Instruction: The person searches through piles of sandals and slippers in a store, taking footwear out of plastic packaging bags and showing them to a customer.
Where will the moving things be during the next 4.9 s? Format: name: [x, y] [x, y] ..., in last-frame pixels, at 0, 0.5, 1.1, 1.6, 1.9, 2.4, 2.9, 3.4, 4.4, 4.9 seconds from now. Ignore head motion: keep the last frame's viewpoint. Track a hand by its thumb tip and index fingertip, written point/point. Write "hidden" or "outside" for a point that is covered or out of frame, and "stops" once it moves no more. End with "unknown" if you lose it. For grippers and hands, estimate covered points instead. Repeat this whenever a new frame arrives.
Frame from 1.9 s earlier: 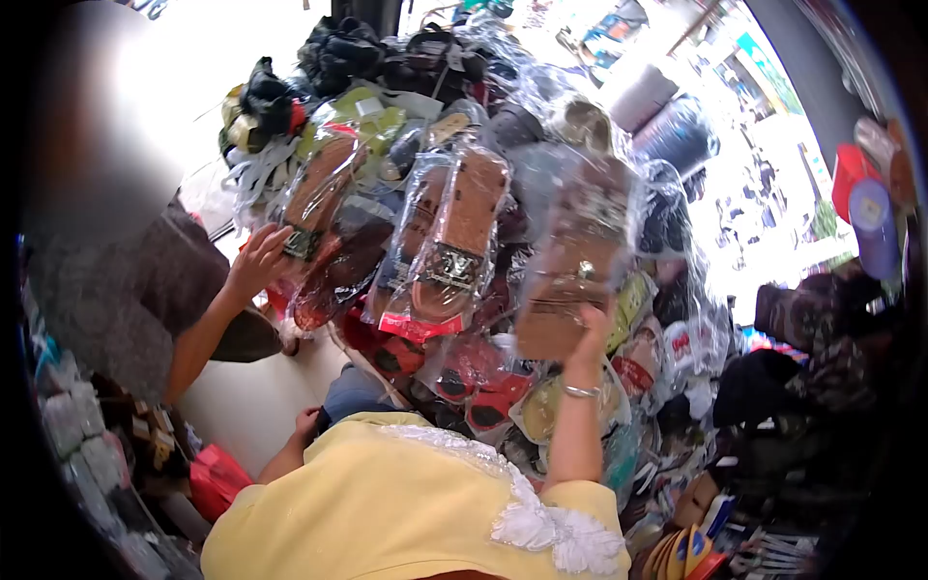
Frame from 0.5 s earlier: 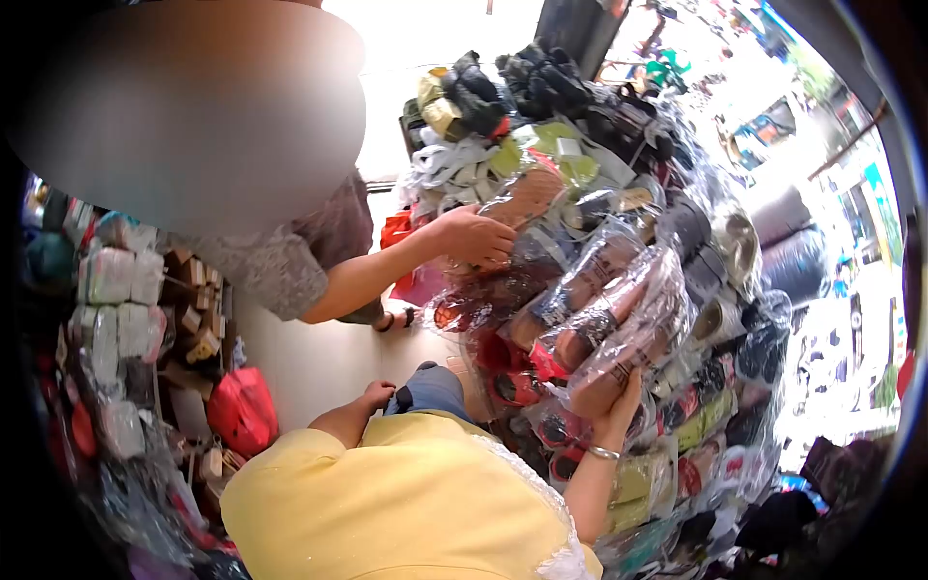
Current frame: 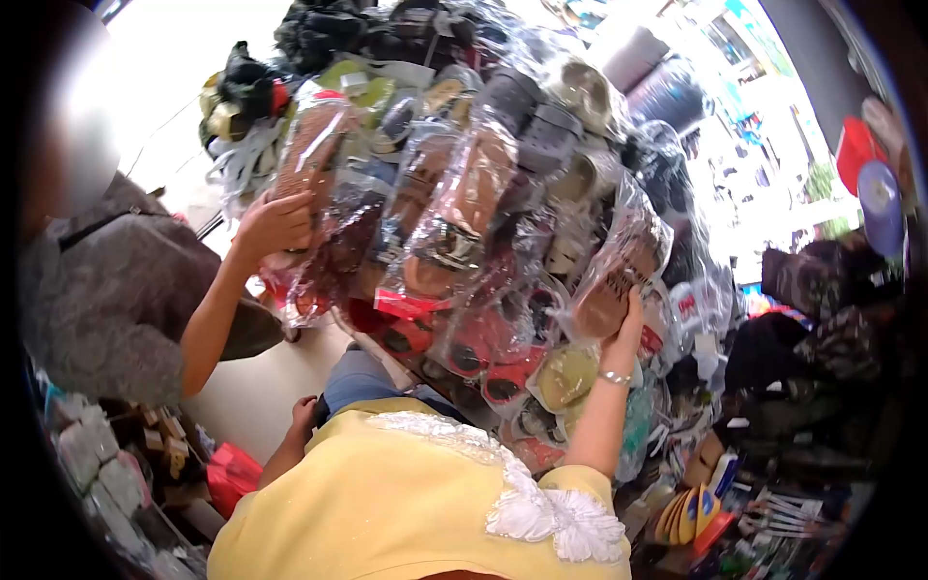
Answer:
bagged brown slippers: [621, 273] [629, 307] [644, 303] stops
bagged tan sandals with dark logo strap and red header: [457, 217] [457, 217] [455, 206] [523, 240] [616, 254] [614, 273] stops
bagged tan sandals with H-pattern strap: [410, 203] [410, 203] [410, 203] [410, 203] [410, 203] [410, 203] [410, 203] [408, 221] [561, 254] [572, 260]
bagged tan sandals with green strap and red header: hidden hidden hidden hidden hidden hidden hidden hidden [320, 232] [361, 247]
left hand: [314, 399]/[316, 394] [323, 391]/[325, 387] [325, 383]/[327, 378] [322, 391]/[324, 386] [325, 390]/[327, 385] [325, 389]/[326, 386] [327, 407]/[329, 405] [322, 408]/[323, 404] [304, 227]/[331, 231] [345, 271]/[358, 250]
right hand: [636, 289]/[622, 279] [639, 305]/[663, 304] [415, 252]/[478, 199] [540, 240]/[540, 212] [612, 260]/[641, 245] [605, 278]/[631, 272] [527, 257]/[545, 232] [406, 238]/[406, 227] [559, 295]/[594, 290] [552, 296]/[587, 288]

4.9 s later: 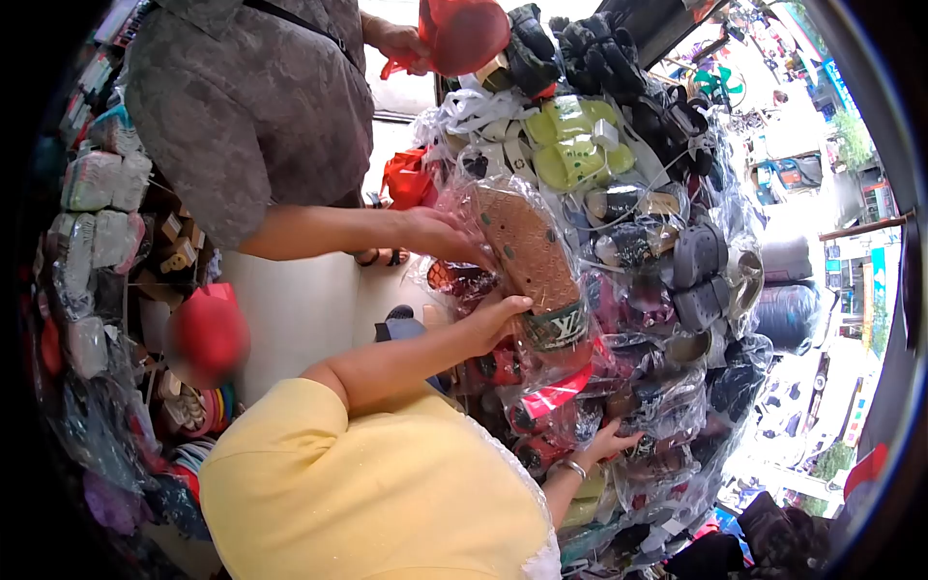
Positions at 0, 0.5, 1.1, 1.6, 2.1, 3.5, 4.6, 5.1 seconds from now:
bagged tan sandals with green strap and red header: [529, 275] [526, 308] [566, 327] [534, 332] [542, 354] hidden hidden hidden
left hand: [529, 300]/[537, 284] [514, 322]/[530, 310] [527, 349]/[542, 320] [516, 356]/[526, 326] [528, 374]/[537, 342] [408, 435]/[418, 413] [298, 511]/[300, 505] [296, 559]/[303, 551]
right hand: [619, 419]/[643, 432] [617, 419]/[641, 428] [572, 417]/[591, 401] [651, 455]/[665, 456] [654, 449]/[667, 453] [597, 472]/[625, 473] [289, 439]/[285, 428] [232, 484]/[231, 476]

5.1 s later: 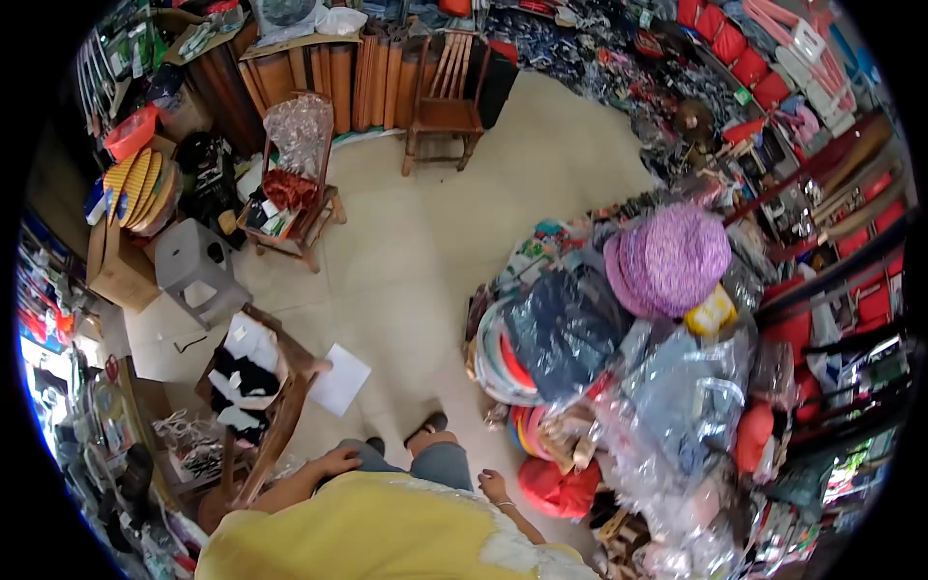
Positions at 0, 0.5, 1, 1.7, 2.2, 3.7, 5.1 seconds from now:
left hand: [362, 462]/[359, 452] [350, 377]/[348, 384] [348, 180]/[345, 184] [470, 117]/[467, 121] [547, 54]/[545, 56] [616, 75]/[615, 75] [643, 77]/[641, 79]
right hand: [477, 475]/[482, 470] [476, 265]/[477, 262] [505, 247]/[504, 254] [578, 116]/[577, 119] [602, 125]/[601, 127] [660, 95]/[659, 96] [656, 96]/[660, 100]

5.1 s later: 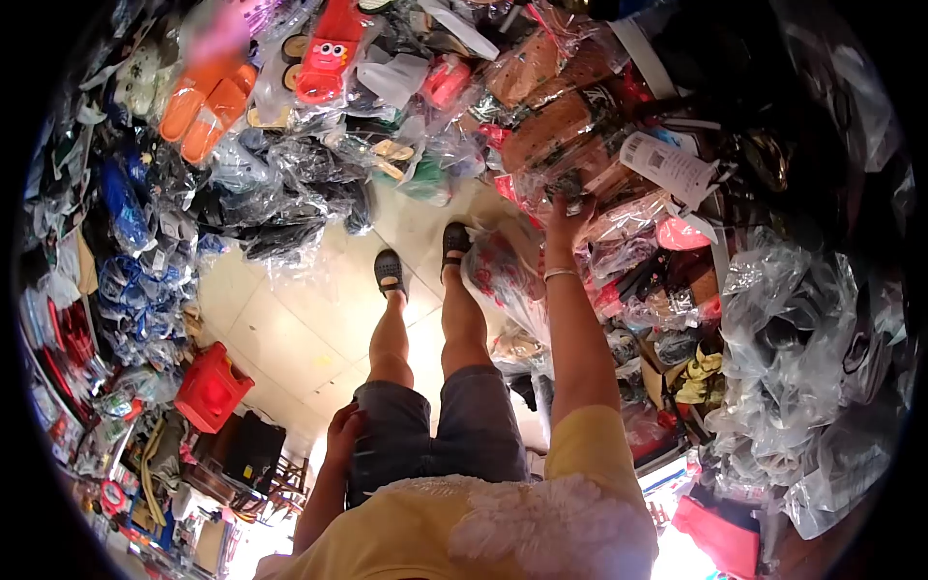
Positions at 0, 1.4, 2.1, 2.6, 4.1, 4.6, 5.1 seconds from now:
bagged tan sandals with green strap: [534, 65] [534, 65] [502, 74] [480, 81] [480, 81] [480, 81] hidden
clear plastic sandal bag with red header: [558, 128] [558, 128] [558, 128] [558, 128] [557, 101] [489, 217] [247, 457]
tan slide sandal with green strap: [558, 128] [558, 128] [558, 128] [558, 128] [563, 97] [492, 198] [243, 455]
left hand: [355, 415]/[357, 404] [358, 410]/[360, 402] [368, 408]/[370, 400] [374, 403]/[375, 394] [357, 405]/[360, 395] [334, 411]/[341, 395] [229, 510]/[225, 457]
right hand: [558, 194]/[595, 194] [479, 173]/[480, 170] [449, 104]/[482, 100] [481, 124]/[487, 123] [526, 110]/[498, 109] [471, 316]/[447, 316] [338, 532]/[310, 496]

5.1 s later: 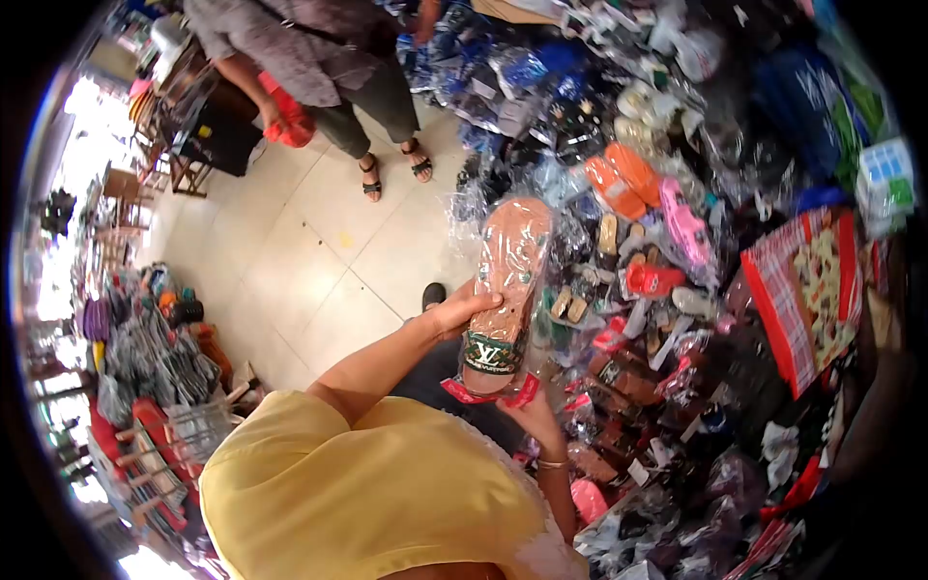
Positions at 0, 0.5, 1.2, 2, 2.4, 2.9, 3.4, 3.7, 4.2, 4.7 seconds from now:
clear plastic sandal bag with red header: [503, 297] [317, 226] [259, 240] [324, 266] [332, 256] [319, 258] [268, 278] [256, 269] [270, 279] [274, 269]
tan slide sandal with green strap: [505, 294] [317, 222] [259, 231] [322, 255] [328, 246] [327, 266] hidden hidden hidden [277, 261]
tan slide sandal with green strap: hidden hidden hidden hidden hidden [311, 244] [272, 276] [258, 266] [271, 274] hidden
left hand: [498, 297]/[508, 279] [286, 235]/[339, 217] [239, 246]/[292, 226] [302, 268]/[354, 262] [286, 265]/[347, 238] [313, 304]/[301, 236] [272, 283]/[256, 257] [274, 279]/[253, 253] [268, 292]/[243, 269] [283, 298]/[283, 256]
right hand: [496, 396]/[507, 366] [343, 182]/[361, 154] [287, 165]/[285, 146] [395, 211]/[379, 194] [405, 212]/[413, 204] [341, 226]/[343, 178] [333, 238]/[344, 234] [310, 242]/[320, 242] [337, 210]/[340, 214] [304, 220]/[298, 178]

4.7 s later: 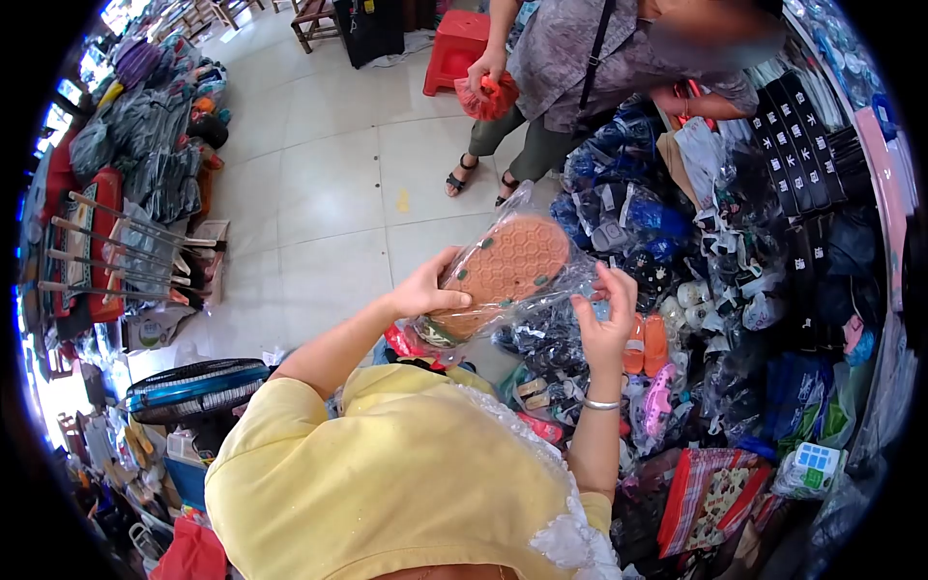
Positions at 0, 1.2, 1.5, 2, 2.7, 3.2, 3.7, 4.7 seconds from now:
clear plastic sandal bag with red header: [493, 283] [510, 297] [488, 298] [468, 350] [371, 270] [284, 246] [307, 278] [339, 236]
tan slide sandal with green strap: [496, 275] [513, 293] [498, 297] [472, 350] [371, 264] [388, 188] [394, 168] [394, 168]
tan slide sandal with green strap: hidden hidden hidden hidden hidden [270, 251] [296, 287] [328, 238]
left hand: [469, 304]/[471, 255] [475, 315]/[487, 265] [465, 315]/[480, 266] [396, 358]/[405, 322] [306, 261]/[314, 256] [225, 261]/[232, 263] [244, 310]/[246, 307] [264, 241]/[275, 239]
right hand: [578, 296]/[600, 266] [631, 256]/[622, 255] [574, 296]/[572, 289] [565, 329]/[541, 323] [453, 254]/[440, 251] [461, 190]/[460, 186] [439, 203]/[440, 177] [403, 218]/[396, 213]

